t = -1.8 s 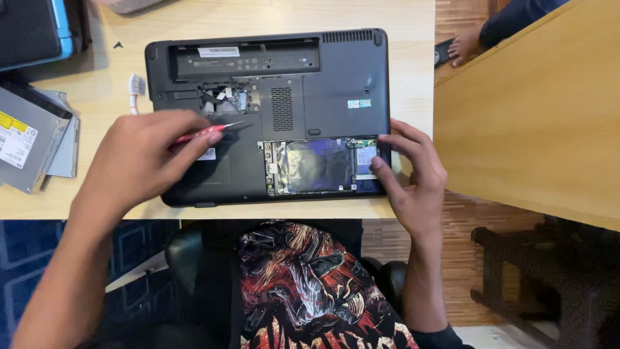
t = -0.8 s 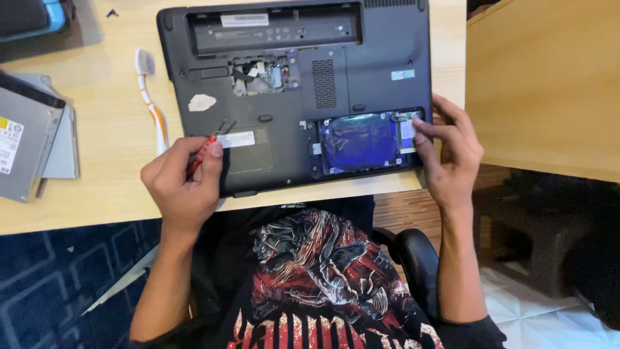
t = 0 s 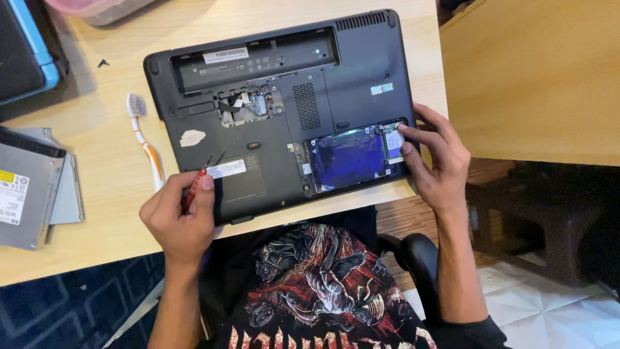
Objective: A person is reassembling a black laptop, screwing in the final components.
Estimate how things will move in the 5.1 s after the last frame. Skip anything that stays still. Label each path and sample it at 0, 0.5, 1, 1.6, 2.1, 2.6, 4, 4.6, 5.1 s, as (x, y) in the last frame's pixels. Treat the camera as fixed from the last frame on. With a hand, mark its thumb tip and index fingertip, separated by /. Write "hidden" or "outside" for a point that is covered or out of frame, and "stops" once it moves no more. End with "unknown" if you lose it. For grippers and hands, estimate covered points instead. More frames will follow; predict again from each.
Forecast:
red precision screwdriver: (196, 186) (197, 190) (194, 210) (165, 224) (155, 228) (149, 230) (124, 192) (119, 195) (119, 195)
left hand: (206, 176)/(205, 182) (201, 180)/(203, 187) (190, 208)/(192, 206) (164, 219)/(167, 216) (157, 222)/(164, 218) (154, 223)/(158, 220) (100, 199)/(88, 194) (17, 208)/outside outside
right hand: (406, 141)/(404, 127) (399, 139)/(395, 133) (415, 139)/(406, 125) (413, 137)/(397, 122) (412, 141)/(407, 131) (412, 140)/(407, 129) (414, 141)/(417, 129) (410, 136)/(425, 110) (402, 143)/(412, 122)

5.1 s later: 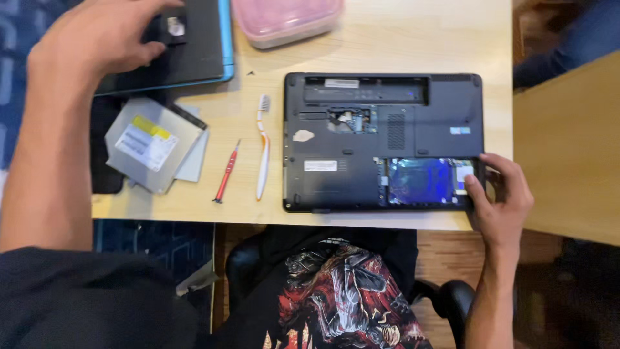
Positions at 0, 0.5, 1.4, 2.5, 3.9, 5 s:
small black cover panel with sticker: (167, 27) (171, 31) (227, 61) (357, 111) (356, 115) (348, 113)
left hand: (157, 52)/(174, 4) (168, 51)/(182, 3) (231, 81)/(246, 18) (344, 107)/(356, 84) (345, 103)/(349, 102) (308, 103)/(325, 100)
right hand: (472, 174)/(484, 159) (476, 175)/(488, 160) (474, 176)/(490, 159) (374, 114)/(373, 107) (376, 113)/(376, 104) (366, 111)/(374, 111)

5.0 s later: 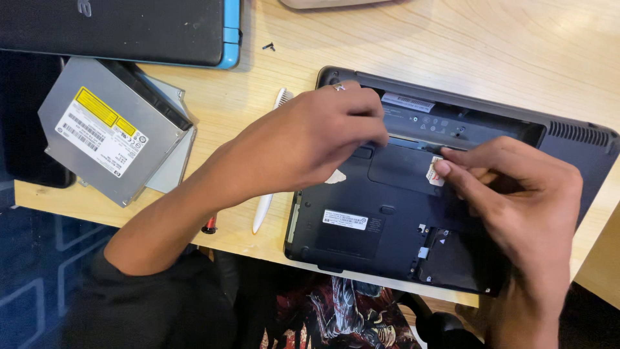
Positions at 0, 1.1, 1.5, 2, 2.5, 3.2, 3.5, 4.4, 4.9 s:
red precision screwdriver: (210, 223) (210, 223) (210, 223) (210, 223) (210, 223) (210, 223) (210, 223) (214, 202) (216, 190)
small black cover panel with sticker: (407, 169) (414, 164) (413, 165) (420, 161) (421, 161) (424, 155) (428, 162) (399, 183) (407, 175)
left hand: (351, 137)/(379, 144) (358, 146)/(395, 149) (364, 152)/(393, 150) (394, 176)/(396, 172) (403, 176)/(393, 172) (388, 177)/(412, 166) (386, 173)/(405, 166) (253, 203)/(256, 178) (222, 187)/(209, 187)
right hand: (434, 164)/(446, 170) (438, 169)/(444, 156) (437, 175)/(445, 159) (433, 177)/(449, 158) (430, 175)/(446, 155) (429, 174)/(446, 152) (449, 177)/(458, 151) (434, 188)/(454, 160) (436, 175)/(461, 153)

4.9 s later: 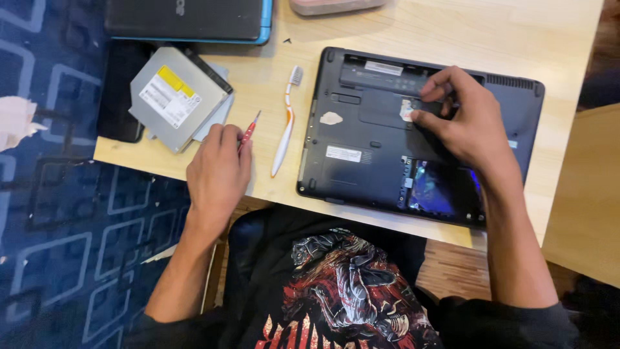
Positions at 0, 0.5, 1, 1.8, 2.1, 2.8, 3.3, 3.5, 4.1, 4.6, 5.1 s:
red precision screwdriver: (246, 137) (347, 114) hidden hidden hidden hidden hidden hidden hidden hidden hidden
small black cover panel with sticker: (387, 110) (394, 105) (411, 109) (416, 115) stops
left hand: (249, 144)/(239, 144) (335, 120)/(344, 111) (408, 90)/(416, 85) (404, 102)/(415, 98) (411, 95)/(416, 101) (417, 101)/(408, 96) (400, 101)/(405, 114) (414, 100)/(410, 118) (412, 101)/(410, 111) (420, 104)/(413, 116) (520, 96)/(539, 64)
right hand: (411, 118)/(425, 96) (415, 116)/(423, 91) (416, 112)/(442, 103) (422, 116)/(441, 103) (422, 116)/(437, 101) (423, 117)/(441, 108) (422, 121)/(439, 106) (426, 121)/(439, 104) (425, 122)/(435, 102) (426, 119)/(437, 110) (421, 106)/(426, 104)

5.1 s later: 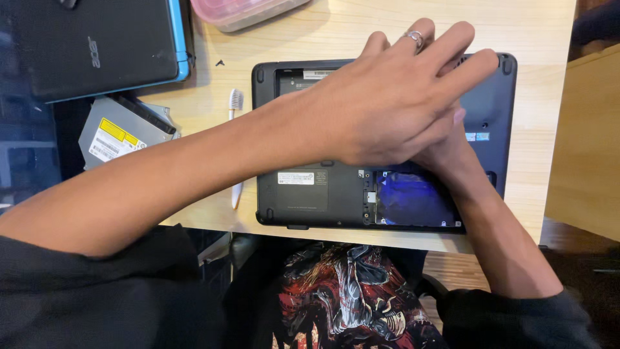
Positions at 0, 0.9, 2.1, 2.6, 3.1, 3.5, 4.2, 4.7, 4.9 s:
left hand: (463, 111)/(480, 70) (353, 111)/(352, 107) (353, 117)/(323, 124) (330, 120)/(325, 133) (363, 113)/(338, 99) (359, 116)/(330, 112) (355, 119)/(325, 111) (344, 126)/(358, 119) (344, 121)/(350, 137)
right hand: (372, 116)/(377, 112) (364, 120)/(366, 102) (365, 140)/(372, 114) (374, 140)/(383, 116) (369, 140)/(372, 113) (368, 141)/(379, 115) (368, 143)/(373, 113) (370, 144)/(390, 121) (379, 142)/(388, 120)

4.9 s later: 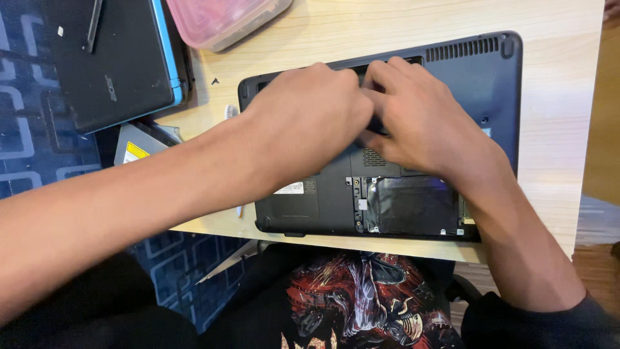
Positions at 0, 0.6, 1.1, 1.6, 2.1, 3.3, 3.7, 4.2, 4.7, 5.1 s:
red precision screwdriver: hidden hidden hidden hidden hidden hidden hidden (331, 109) (307, 145) (306, 147)
left hand: (318, 119)/(326, 135) (329, 115)/(332, 123) (327, 129)/(322, 148) (329, 122)/(312, 116) (325, 119)/(317, 127) (320, 126)/(311, 126) (330, 131)/(326, 160) (326, 122)/(311, 114) (306, 148)/(312, 126) (303, 148)/(311, 126)
right hand: (364, 136)/(372, 112) (355, 138)/(371, 110) (375, 135)/(370, 114) (354, 139)/(362, 111) (361, 140)/(367, 113) (352, 138)/(362, 110) (371, 134)/(367, 115) (351, 140)/(358, 109) (353, 132)/(346, 109) (348, 129)/(345, 109)

